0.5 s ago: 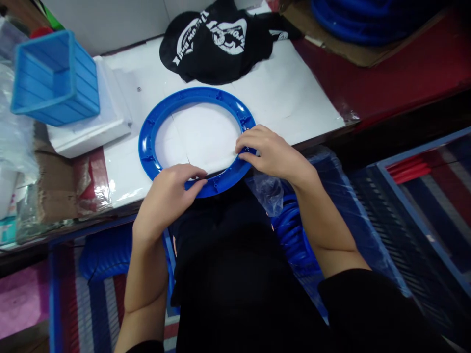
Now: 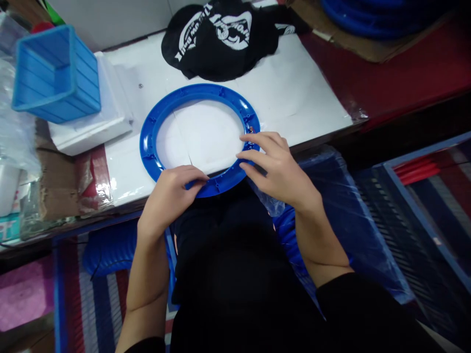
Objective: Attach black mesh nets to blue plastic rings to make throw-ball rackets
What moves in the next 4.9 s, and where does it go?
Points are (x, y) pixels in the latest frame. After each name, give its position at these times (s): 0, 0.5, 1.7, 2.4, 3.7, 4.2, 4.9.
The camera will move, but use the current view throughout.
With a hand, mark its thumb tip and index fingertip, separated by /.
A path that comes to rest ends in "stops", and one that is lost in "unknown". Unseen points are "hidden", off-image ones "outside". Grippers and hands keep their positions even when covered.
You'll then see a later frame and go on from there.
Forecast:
left hand: (202, 180)/(211, 184) (203, 182)/(210, 182) (202, 182)/(210, 183) (213, 183)/(217, 178) (227, 171)/(232, 170) (225, 179)/(226, 170) (202, 109)/(206, 109)
right hand: (245, 165)/(235, 164) (226, 170)/(226, 176) (226, 173)/(224, 178) (258, 145)/(246, 147) (250, 141)/(250, 143) (263, 159)/(259, 160) (241, 161)/(238, 156)

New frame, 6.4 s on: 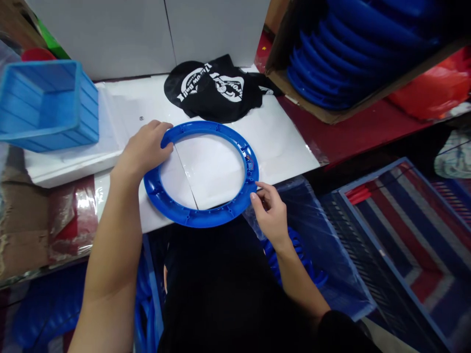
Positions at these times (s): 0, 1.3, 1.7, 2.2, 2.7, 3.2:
blue plastic ring: (202, 174) (207, 170) (206, 172) (207, 186) (208, 178) (208, 178)
black mesh net with Throw Ball logo: (229, 89) (229, 89) (229, 84) (292, 59) (260, 77) (187, 132)
left hand: (171, 144)/(176, 130) (170, 149)/(176, 127) (160, 157)/(177, 123) (173, 142)/(177, 124) (180, 123)/(183, 114) (168, 108)/(176, 125)
right hand: (253, 194)/(253, 184) (239, 128)/(230, 125) (241, 78)/(236, 83) (289, 47)/(281, 54) (229, 85)/(223, 78) (198, 115)/(202, 112)

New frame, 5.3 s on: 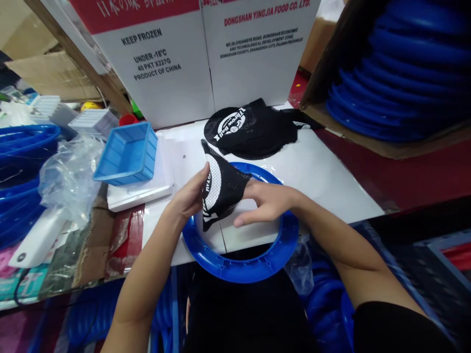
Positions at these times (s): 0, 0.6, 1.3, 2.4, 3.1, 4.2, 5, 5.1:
black mesh net with Throw Ball logo: (222, 186) (228, 215) (241, 222) (238, 214) (240, 215) (241, 211) stops
left hand: (213, 161)/(230, 165) (230, 200)/(233, 185) (248, 226)/(252, 198) (239, 182)/(240, 171) (239, 206)/(241, 187) (235, 173)/(238, 172) stops
right hand: (237, 223)/(220, 216) (244, 197)/(240, 195) (267, 213)/(272, 206) (243, 189)/(249, 188) (251, 177)/(253, 182) (244, 169)/(256, 174) stops

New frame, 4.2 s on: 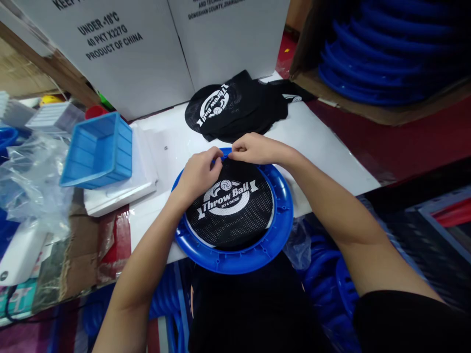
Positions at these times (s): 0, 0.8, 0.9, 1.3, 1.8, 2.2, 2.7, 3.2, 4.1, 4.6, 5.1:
blue plastic ring: (232, 211) (231, 210) (231, 210) (232, 210) (232, 210) (231, 209) (229, 209) (227, 208) (224, 214) (224, 212) (224, 205)
left hand: (220, 161)/(224, 160) (221, 158)/(226, 159) (221, 158)/(227, 160) (219, 158)/(228, 158) (216, 159)/(229, 157) (215, 161)/(227, 158) (210, 159)/(219, 157) (235, 238)/(238, 225) (233, 247)/(242, 242) (232, 245)/(242, 241) (235, 247)/(250, 249)
right hand: (230, 156)/(242, 160) (231, 155)/(243, 160) (230, 155)/(243, 160) (232, 154)/(244, 158) (231, 154)/(243, 156) (233, 155)/(240, 157) (231, 148)/(239, 147) (255, 235)/(251, 236) (243, 241)/(238, 244) (250, 244)/(238, 247) (256, 244)/(248, 249)

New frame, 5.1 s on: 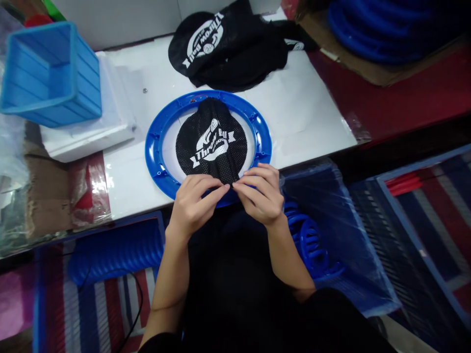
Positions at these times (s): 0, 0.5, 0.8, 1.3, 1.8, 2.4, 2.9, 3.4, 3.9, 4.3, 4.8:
blue plastic ring: (208, 148) (211, 147) (212, 145) (211, 144) (211, 144) (211, 145) (211, 149) (215, 170) stops
black mesh net with Throw Ball logo: (211, 141) (215, 142) (215, 140) (215, 140) (215, 140) (215, 141) (214, 143) (213, 165) (207, 170) stops
left hand: (218, 190)/(232, 190) (221, 192)/(233, 192) (220, 192)/(232, 192) (218, 192)/(231, 191) (218, 191)/(230, 190) (217, 190)/(229, 194) (205, 178)/(210, 172) (184, 158)/(183, 158) (170, 156)/(164, 155) (159, 156)/(157, 153) (155, 156)/(156, 154)
right hand: (238, 188)/(229, 191) (240, 190)/(231, 192) (240, 190)/(230, 192) (240, 188)/(230, 191) (239, 188)/(231, 190) (241, 189)/(231, 193) (243, 188)/(231, 185) (225, 199)/(213, 198) (165, 154)/(166, 157) (165, 144)/(165, 148) (162, 149)/(165, 149)

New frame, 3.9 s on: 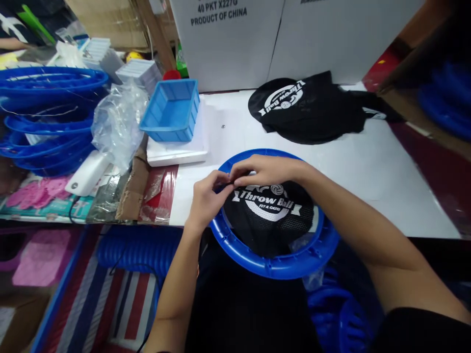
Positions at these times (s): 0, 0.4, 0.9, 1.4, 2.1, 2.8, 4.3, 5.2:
blue plastic ring: (272, 213) (272, 211) (272, 211) (272, 211) (272, 213) (256, 216) (245, 220) (249, 219)
black mesh net with Throw Ball logo: (268, 208) (267, 205) (265, 206) (265, 206) (265, 205) (252, 209) (246, 213) (248, 211)
left hand: (235, 183)/(230, 181) (225, 181)/(224, 178) (221, 180)/(222, 178) (220, 179)/(219, 174) (219, 182)/(223, 178) (209, 191)/(209, 198) (254, 165)/(251, 168) (256, 160)/(255, 166)
right hand: (234, 183)/(232, 184) (233, 172)/(232, 175) (227, 175)/(230, 175) (224, 173)/(228, 174) (226, 174)/(231, 174) (292, 217)/(295, 207) (262, 166)/(263, 170) (271, 163)/(270, 170)

